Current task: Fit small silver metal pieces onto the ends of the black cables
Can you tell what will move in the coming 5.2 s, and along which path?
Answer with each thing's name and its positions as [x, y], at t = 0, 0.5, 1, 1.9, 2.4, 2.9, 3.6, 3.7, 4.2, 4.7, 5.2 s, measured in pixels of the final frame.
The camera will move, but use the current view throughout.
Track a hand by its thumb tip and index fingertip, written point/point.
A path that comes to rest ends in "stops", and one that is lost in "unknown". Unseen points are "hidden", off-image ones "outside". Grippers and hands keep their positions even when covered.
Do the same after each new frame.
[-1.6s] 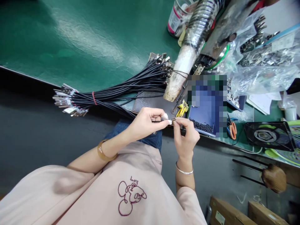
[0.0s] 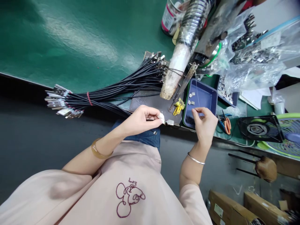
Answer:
black cable with silver plug: [152, 119] [160, 120] [155, 117] [156, 118] [156, 118] [154, 116] [155, 114] [155, 115] [156, 123] [147, 123] hidden
small silver metal piece: [170, 122] [170, 117] [171, 116] hidden hidden hidden hidden hidden hidden hidden hidden
small silver metal piece: hidden [190, 102] [190, 105] [170, 115] [167, 117] [170, 116] [169, 113] [169, 114] [169, 126] hidden hidden
small silver metal piece: hidden hidden hidden hidden hidden hidden hidden hidden hidden [191, 100] [176, 118]
thin silver wire: [197, 95] hidden hidden hidden hidden hidden hidden hidden [202, 117] [197, 87] hidden
left hand: [163, 122]/[162, 125] [162, 120]/[160, 126] [164, 120]/[163, 121] [163, 119]/[160, 121] [163, 120]/[160, 122] [166, 116]/[164, 119] [167, 114]/[165, 117] [167, 114]/[164, 117] [164, 124]/[164, 128] [152, 97]/[154, 100] [165, 119]/[165, 124]
right hand: [194, 110]/[193, 113] [189, 105]/[189, 106] [189, 107]/[189, 108] [172, 115]/[169, 121] [169, 118]/[169, 125] [180, 119]/[181, 118] [171, 114]/[172, 117] [171, 116]/[172, 118] [213, 125]/[215, 124] [191, 101]/[193, 105] [179, 119]/[181, 122]

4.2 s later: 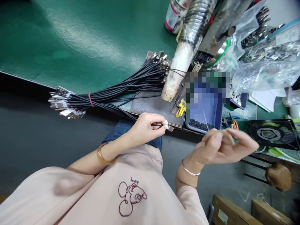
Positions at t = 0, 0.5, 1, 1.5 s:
black cable with silver plug: [157, 125] [148, 125] hidden hidden
small silver metal piece: hidden [195, 101] [178, 120] [169, 119]
thin silver wire: [205, 121] [201, 87] hidden hidden
left hand: [165, 126]/[164, 130] [154, 98]/[155, 101] [166, 121]/[166, 126] [168, 122]/[165, 127]
right hand: [217, 129]/[219, 129] [195, 102]/[197, 107] [181, 121]/[183, 124] [171, 122]/[169, 121]

